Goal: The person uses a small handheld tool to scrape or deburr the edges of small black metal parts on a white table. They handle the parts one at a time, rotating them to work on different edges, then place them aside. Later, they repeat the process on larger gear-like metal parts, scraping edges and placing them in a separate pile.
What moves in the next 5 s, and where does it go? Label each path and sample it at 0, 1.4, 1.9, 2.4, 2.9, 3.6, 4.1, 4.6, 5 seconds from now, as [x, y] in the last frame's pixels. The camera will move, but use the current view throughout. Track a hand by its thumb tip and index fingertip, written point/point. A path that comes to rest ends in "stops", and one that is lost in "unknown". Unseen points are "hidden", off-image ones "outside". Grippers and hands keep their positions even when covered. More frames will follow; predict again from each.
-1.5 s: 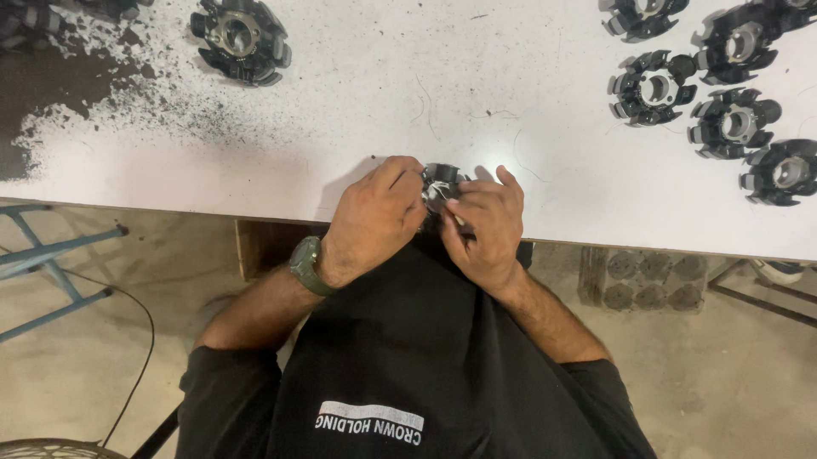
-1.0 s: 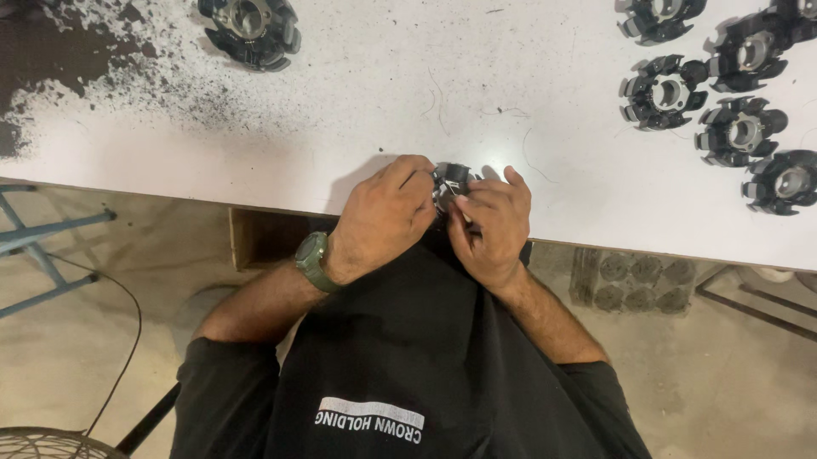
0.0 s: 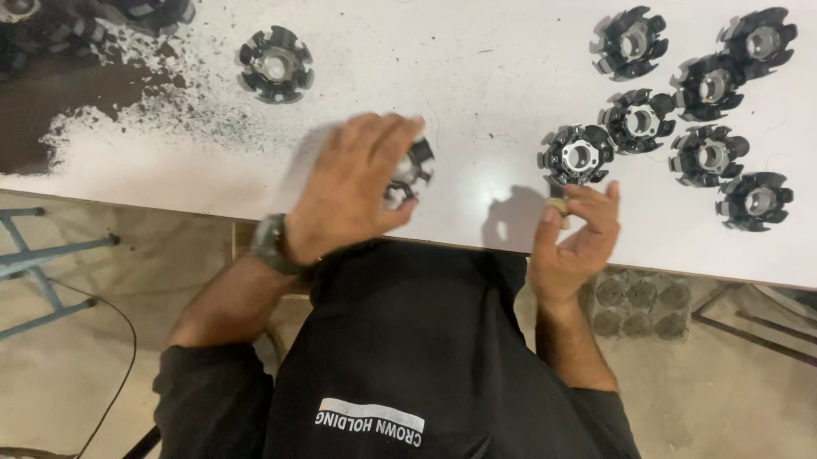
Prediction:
small handheld scraping tool: [558, 208] [456, 209] [451, 209] [461, 201] [459, 201] [458, 210] [459, 221] [452, 227] [450, 229]
black gear-like metal part: [403, 170] [428, 191] [427, 191] [428, 193] [423, 193] [434, 203] stops
left hand: [403, 194]/[404, 116] [425, 193]/[422, 185] [423, 194]/[420, 183] [422, 184]/[419, 171] [411, 189]/[416, 179] [418, 202]/[422, 190] [422, 196]/[424, 182] [411, 208]/[413, 199] [415, 211]/[414, 203]
right hand: [552, 205]/[571, 204] [447, 205]/[453, 193] [447, 207]/[448, 197] [451, 194]/[459, 187] [446, 197]/[454, 188] [446, 202]/[454, 194] [446, 213]/[455, 207] [439, 217]/[447, 212] [436, 215]/[443, 210]

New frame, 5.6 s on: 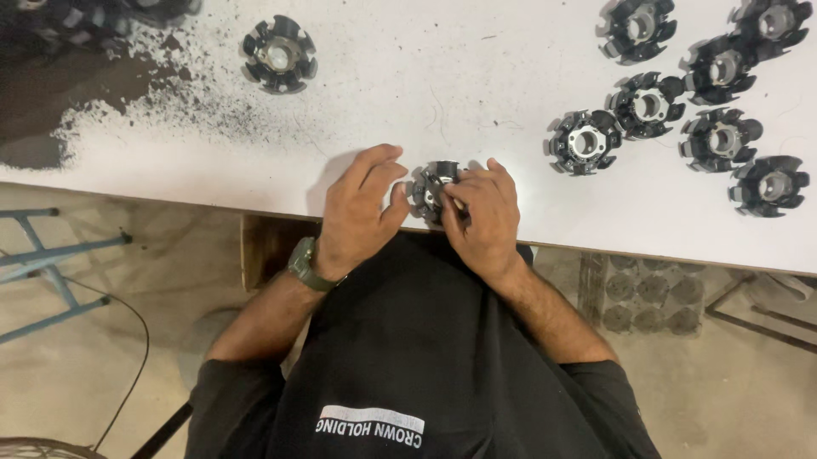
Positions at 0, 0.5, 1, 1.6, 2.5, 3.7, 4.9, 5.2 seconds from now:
small handheld scraping tool: [456, 204] [458, 206] [562, 161] [474, 207] [462, 204] [468, 197] [459, 210] [458, 212]
black gear-like metal part: [440, 194] [441, 193] [542, 148] [551, 139] stops
black gear-like metal part: [278, 56] [278, 56] [346, 105] [432, 186] [434, 186] [432, 185] [440, 194] [443, 196]
left hand: [410, 191]/[410, 171] [358, 151]/[353, 153] [382, 132]/[334, 45] [436, 195]/[431, 179] [436, 189]/[431, 183] [420, 179]/[416, 161] [416, 191]/[418, 182] [422, 198]/[423, 188]
right hand: [447, 196]/[452, 189] [450, 199]/[454, 191] [551, 151]/[560, 144] [469, 205]/[480, 196] [455, 202]/[460, 191] [457, 191]/[468, 183] [448, 203]/[453, 196] [451, 199]/[453, 193]

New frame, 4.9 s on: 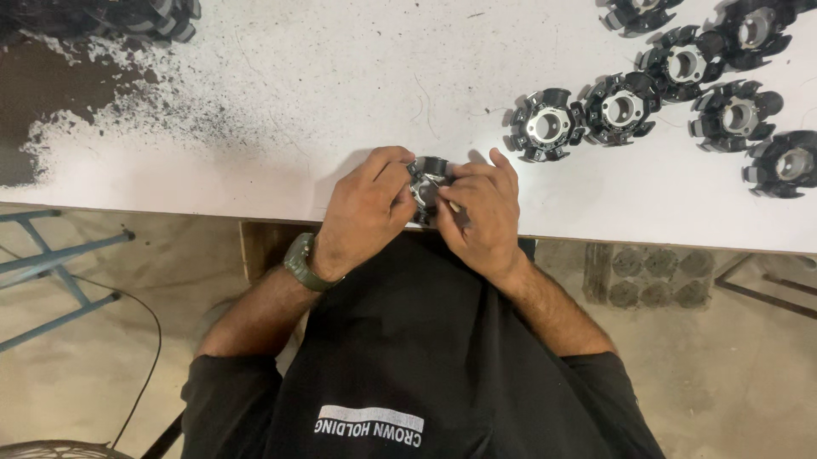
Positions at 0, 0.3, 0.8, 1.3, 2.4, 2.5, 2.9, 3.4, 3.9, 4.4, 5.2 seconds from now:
small handheld scraping tool: [451, 204] [450, 206] [462, 213] [590, 119] [462, 195] [459, 197] [458, 196] [452, 196] [456, 197] [450, 198] [456, 190]
black gear-like metal part: [429, 190] [433, 191] [450, 194] [561, 121] [594, 114] stops
black gear-like metal part: hidden hidden hidden outside [424, 174] [424, 177] [426, 178] [424, 179] stops
black gear-like metal part: hidden hidden hidden outside [321, 39] stops
left hand: [405, 187]/[406, 178] [411, 194]/[412, 183] [430, 207]/[431, 196] outside [435, 193]/[426, 172] [429, 188]/[423, 173] [427, 184]/[419, 178] [423, 188]/[421, 177] [423, 182]/[417, 177] [415, 180]/[407, 173] [406, 177]/[410, 162]
right hand: [440, 197]/[443, 191] [442, 192]/[443, 187] [456, 194]/[457, 193] [575, 110]/[588, 107] [457, 194]/[466, 182] [451, 195]/[458, 185] [451, 193]/[457, 183] [445, 193]/[449, 181] [446, 194]/[452, 183] [447, 196]/[448, 186] [446, 186]/[453, 176]

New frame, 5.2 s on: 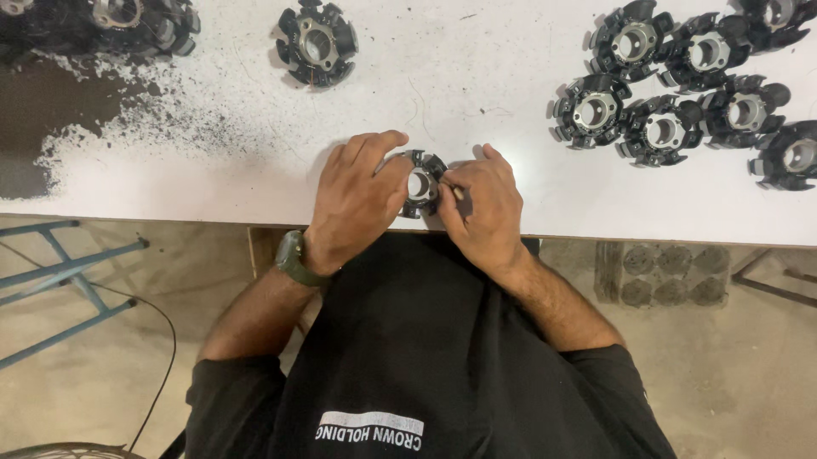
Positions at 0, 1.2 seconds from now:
small handheld scraping tool: [454, 191] [445, 207]
right hand: [445, 187]/[451, 177] [440, 190]/[437, 189]

